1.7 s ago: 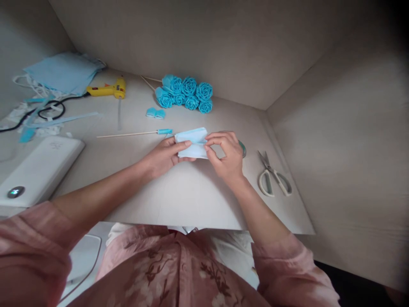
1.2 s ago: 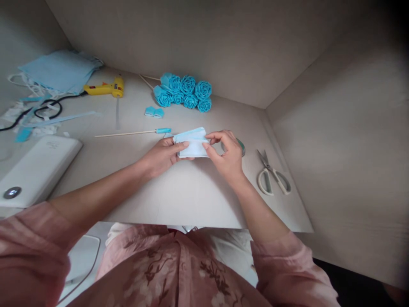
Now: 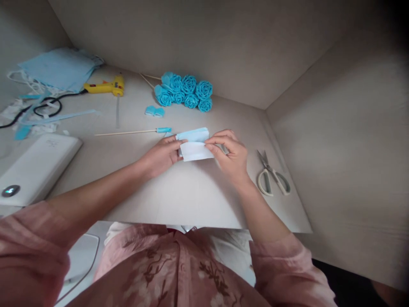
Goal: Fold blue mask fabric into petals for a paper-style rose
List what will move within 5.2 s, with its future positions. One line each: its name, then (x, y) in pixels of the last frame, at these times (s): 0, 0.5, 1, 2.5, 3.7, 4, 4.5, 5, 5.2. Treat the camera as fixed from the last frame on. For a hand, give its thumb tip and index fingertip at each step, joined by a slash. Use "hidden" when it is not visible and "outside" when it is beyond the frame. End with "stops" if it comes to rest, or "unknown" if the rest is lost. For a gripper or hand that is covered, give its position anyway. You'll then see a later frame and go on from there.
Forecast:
stack of light blue mask fabric pieces: (194, 145) (197, 146) (197, 147) (197, 146) (196, 145) (196, 145) (195, 147) (192, 152) (195, 155)
left hand: (190, 141)/(194, 139) (192, 145)/(198, 142) (193, 145)/(199, 143) (189, 143)/(198, 136) (190, 142)/(198, 136) (186, 128)/(199, 131) (185, 134)/(195, 136) (183, 129)/(187, 138) (181, 128)/(190, 134)
right hand: (206, 144)/(204, 146) (208, 141)/(208, 135) (209, 140)/(212, 143) (210, 141)/(212, 139) (209, 140)/(211, 141) (209, 141)/(211, 143) (206, 143)/(204, 140) (204, 159)/(202, 158) (210, 164)/(208, 163)

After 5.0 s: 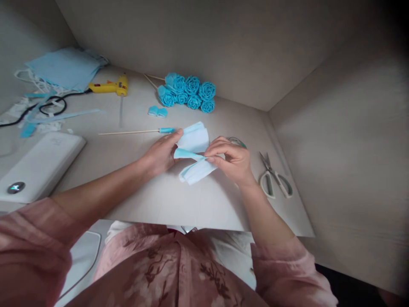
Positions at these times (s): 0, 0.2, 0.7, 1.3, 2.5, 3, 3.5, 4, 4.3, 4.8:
stack of light blue mask fabric pieces: (194, 152) (198, 155) (197, 147) (201, 148) (201, 146) (203, 149) (203, 151) (198, 160) (197, 162) (208, 168)
left hand: (185, 130)/(189, 138) (184, 128)/(192, 134) (188, 131)/(197, 136) (192, 134)/(202, 138) (192, 134)/(197, 142) (195, 139)/(202, 145) (195, 137)/(208, 146) (200, 146)/(196, 156) (200, 150)/(197, 155) (195, 143)/(191, 151)
right hand: (206, 159)/(204, 158) (213, 164)/(211, 163) (209, 151)/(208, 147) (212, 142)/(213, 133) (213, 144)/(216, 142) (213, 142)/(212, 135) (213, 143)/(213, 143) (204, 149)/(202, 152) (202, 151)/(200, 154) (221, 164)/(221, 162)

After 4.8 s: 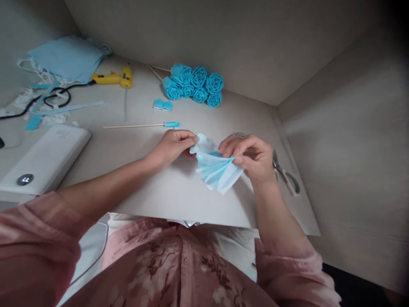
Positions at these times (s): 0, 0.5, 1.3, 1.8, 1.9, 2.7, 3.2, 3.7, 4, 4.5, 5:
stack of light blue mask fabric pieces: (215, 165) (208, 167) (204, 159) (211, 171) (213, 172) (203, 160) (203, 160) (202, 160) (198, 156) (202, 156) (201, 159)
left hand: (202, 139)/(198, 146) (195, 132)/(192, 139) (202, 143)/(197, 151) (197, 142)/(196, 148) (196, 141)/(195, 147) (205, 147)/(200, 155) (203, 145)/(201, 153) (203, 146)/(200, 153) (198, 138)/(195, 146) (198, 137)/(196, 144) (201, 143)/(200, 147)
right hand: (231, 161)/(230, 158) (228, 186)/(230, 183) (211, 153)/(210, 153) (222, 175)/(220, 170) (226, 180)/(222, 173) (208, 150)/(205, 143) (209, 149)/(208, 147) (209, 150)/(208, 150) (210, 158)/(213, 158) (211, 156)/(211, 150) (206, 151)/(206, 146)

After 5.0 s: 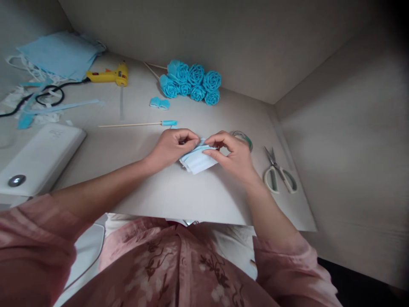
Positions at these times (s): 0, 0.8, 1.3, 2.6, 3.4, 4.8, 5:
stack of light blue mask fabric pieces: (199, 158) (201, 156) (207, 169) (203, 154) (203, 145) (213, 140) (206, 144)
left hand: (199, 142)/(197, 146) (202, 139)/(198, 144) (192, 128)/(188, 134) (204, 151)/(203, 140) (198, 150)/(203, 127) (172, 112)/(165, 89) (165, 104)/(155, 83)
right hand: (204, 150)/(204, 145) (208, 143)/(208, 143) (232, 185)/(231, 179) (206, 145)/(206, 128) (201, 152)/(202, 126) (219, 136)/(215, 125) (213, 142)/(209, 132)

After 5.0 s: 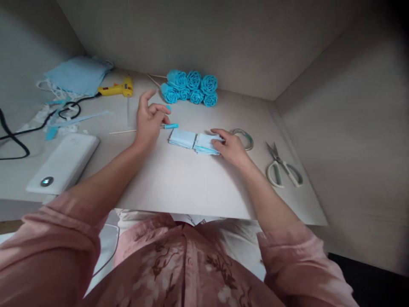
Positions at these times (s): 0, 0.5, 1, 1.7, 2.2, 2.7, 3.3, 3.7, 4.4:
stack of light blue mask fabric pieces: (207, 143) (205, 143) (206, 143) (210, 144) (210, 146) (217, 140) (218, 137) (216, 138) (203, 148)
left hand: (167, 109)/(157, 92) (167, 118)/(167, 100) (168, 117)/(168, 102) (189, 129)/(191, 114) (183, 123)/(182, 109) (182, 129)/(183, 109) (169, 111)/(166, 96) (154, 95)/(149, 84) (204, 149)/(201, 150)
right hand: (214, 140)/(209, 132) (213, 140)/(208, 133) (217, 139)/(209, 132) (215, 138)/(211, 119) (213, 144)/(203, 127) (221, 132)/(218, 114) (225, 126)/(222, 115) (221, 127)/(218, 117) (206, 141)/(205, 128)

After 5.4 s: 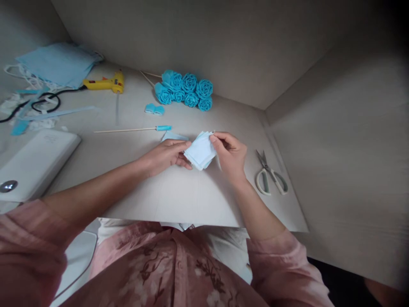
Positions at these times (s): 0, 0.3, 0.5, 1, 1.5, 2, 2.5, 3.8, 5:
stack of light blue mask fabric pieces: (201, 151) (196, 156) (195, 156) (193, 156) (192, 159) (194, 159) (194, 156) (196, 158) (194, 155)
left hand: (197, 143)/(198, 153) (198, 153)/(198, 156) (196, 151)/(197, 155) (195, 143)/(192, 151) (191, 146)/(188, 151) (192, 143)/(185, 153) (194, 147)/(191, 155) (195, 145)/(192, 153) (186, 137)/(182, 146)
right hand: (210, 138)/(207, 138) (204, 142)/(201, 139) (204, 143)/(200, 143) (198, 148)/(196, 142) (200, 153)/(196, 154) (197, 153)/(197, 146) (197, 146)/(196, 144) (200, 145)/(198, 144) (217, 155)/(219, 153)

